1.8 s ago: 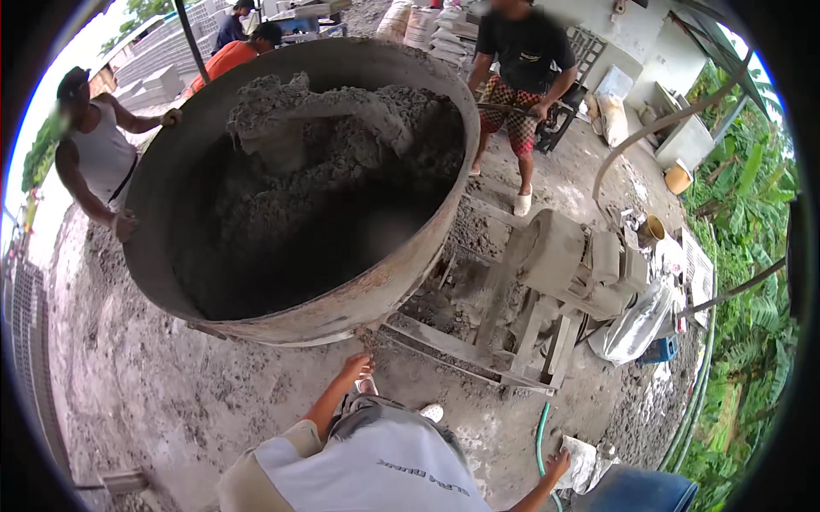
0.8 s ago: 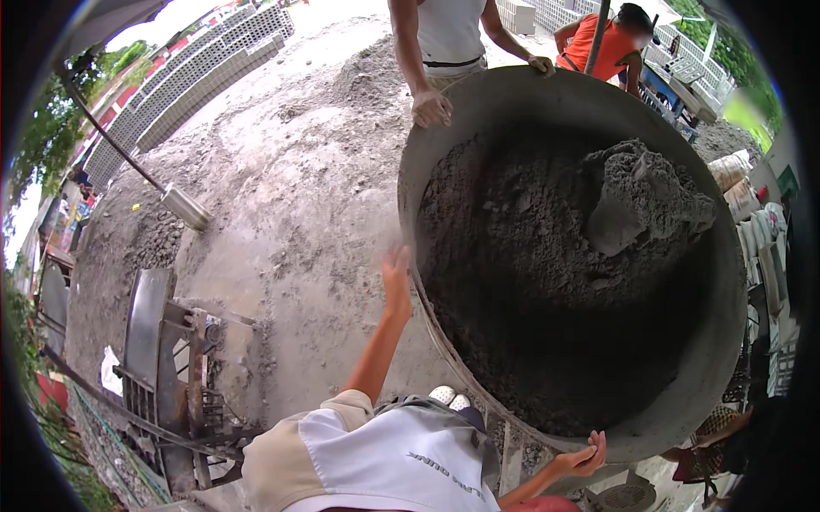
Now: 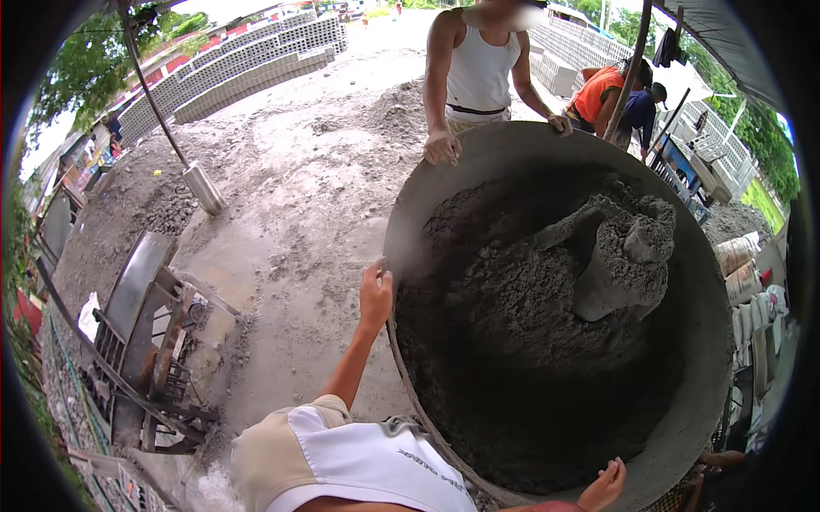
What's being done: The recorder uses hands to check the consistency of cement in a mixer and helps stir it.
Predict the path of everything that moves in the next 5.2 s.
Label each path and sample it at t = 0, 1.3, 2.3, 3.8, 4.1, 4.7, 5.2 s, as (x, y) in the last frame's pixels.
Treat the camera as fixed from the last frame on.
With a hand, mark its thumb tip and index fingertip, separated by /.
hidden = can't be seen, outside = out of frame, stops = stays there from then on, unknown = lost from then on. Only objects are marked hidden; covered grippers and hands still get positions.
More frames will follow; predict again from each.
left hand: (388, 273)/(382, 259) (506, 338)/(511, 336) (517, 341)/(517, 333) (517, 358)/(517, 352) stops
right hand: (610, 466)/(628, 461) (577, 467)/(576, 461) stops

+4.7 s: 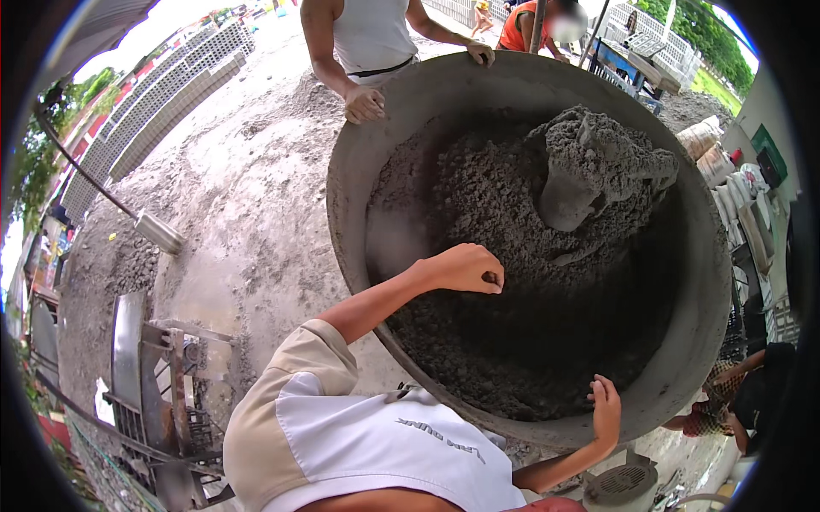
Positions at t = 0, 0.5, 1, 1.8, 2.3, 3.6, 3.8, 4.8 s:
left hand: (497, 292)/(495, 287) (497, 291)/(495, 285) (497, 290)/(495, 284) (496, 286)/(496, 282) (498, 288)/(498, 284) (495, 289)/(492, 285) (495, 288)/(492, 283) (483, 277)/(479, 269)

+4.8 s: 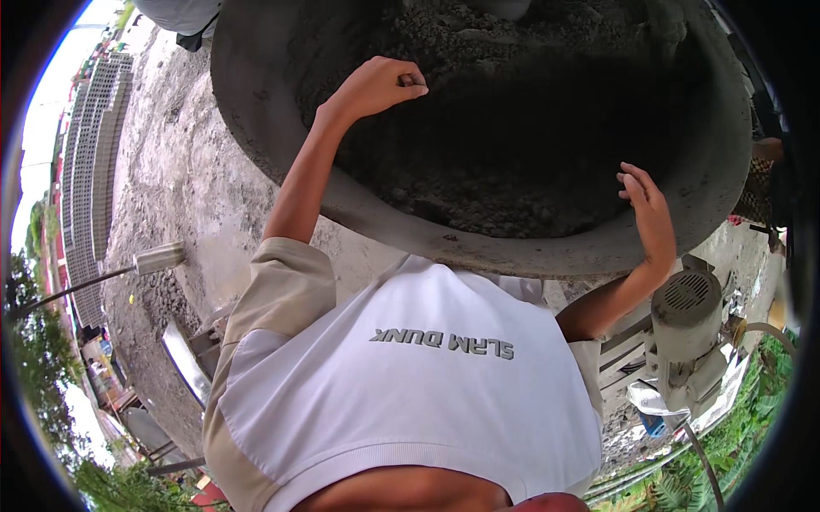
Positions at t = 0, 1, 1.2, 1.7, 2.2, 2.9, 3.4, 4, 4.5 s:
left hand: (423, 89)/(417, 84) (448, 125)/(444, 121) (456, 132)/(450, 128) (457, 137)/(452, 132) (456, 139)/(454, 133) (459, 140)/(458, 132) (464, 131)/(461, 123) (466, 122)/(462, 115) (454, 114)/(468, 109)

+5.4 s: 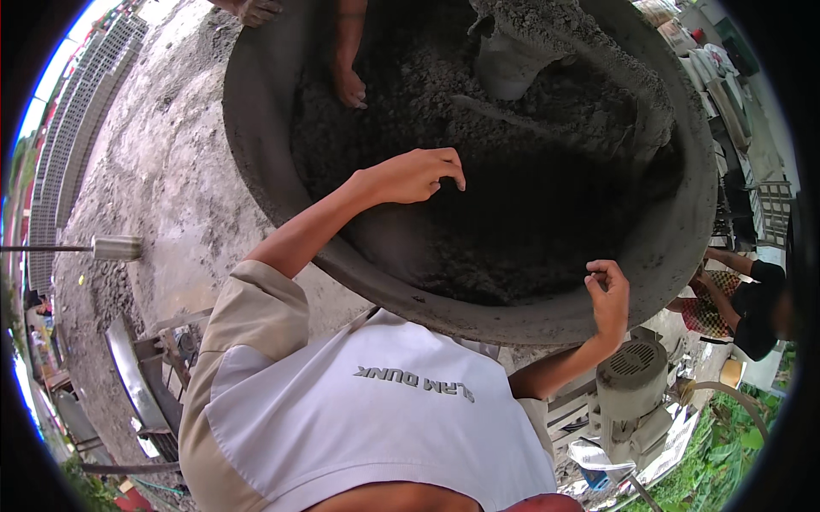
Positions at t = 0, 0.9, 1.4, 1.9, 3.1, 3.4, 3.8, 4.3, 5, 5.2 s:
left hand: (435, 183)/(457, 186) (429, 176)/(446, 178) (421, 168)/(442, 173) (420, 176)/(431, 182) (410, 174)/(437, 171) (419, 176)/(445, 176) (448, 137)/(461, 141) (442, 128)/(455, 122) (430, 123)/(439, 121) (406, 113)/(414, 109)
right hand: (590, 281)/(590, 270) (583, 268)/(582, 258) (588, 268)/(584, 257) stops

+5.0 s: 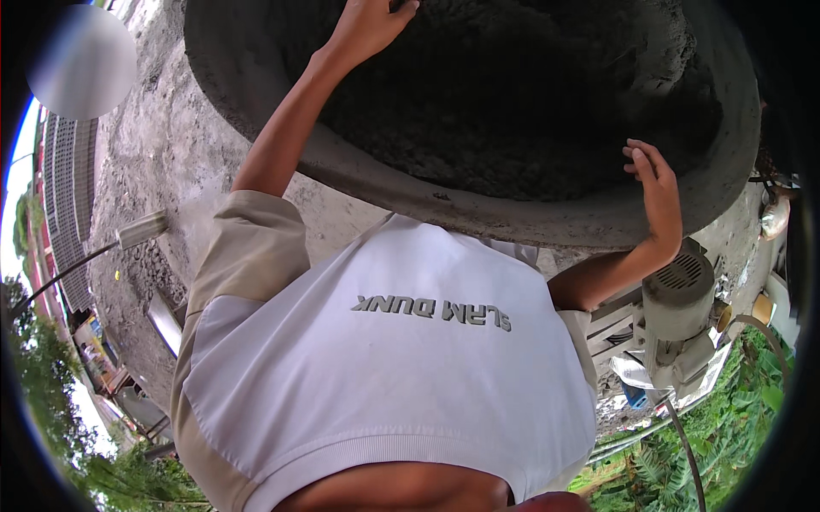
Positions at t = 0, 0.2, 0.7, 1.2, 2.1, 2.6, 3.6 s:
left hand: (414, 1)/outside (391, 2)/outside (364, 57)/(369, 44) (366, 72)/(362, 55) (362, 90)/(349, 85) (369, 133)/(360, 121) (377, 117)/(372, 100)
right hand: (636, 150)/(628, 143) (631, 151)/(624, 143) (620, 162)/(614, 161) (643, 177)/(633, 183) (582, 114)/(586, 117) (516, 134)/(538, 135) (622, 124)/(625, 115)

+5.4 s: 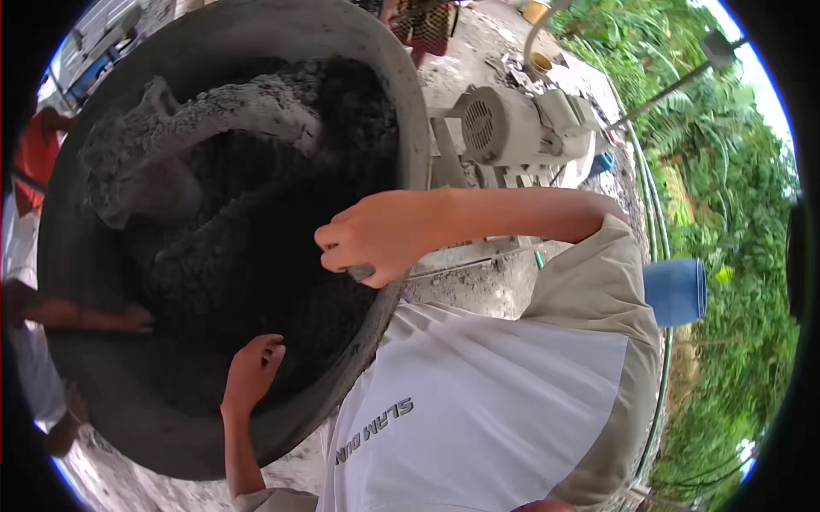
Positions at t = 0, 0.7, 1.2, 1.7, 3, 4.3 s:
left hand: (284, 345)/(282, 332) (285, 372)/(284, 357) (278, 346)/(278, 345) (258, 348)/(244, 364) (162, 337)/(160, 355) (162, 338)/(162, 362)
right hand: (368, 277)/(350, 265) (472, 328)/(470, 330) (628, 118)/(617, 127) (234, 209)/(245, 195) (248, 275)/(246, 275) (277, 190)/(266, 159)

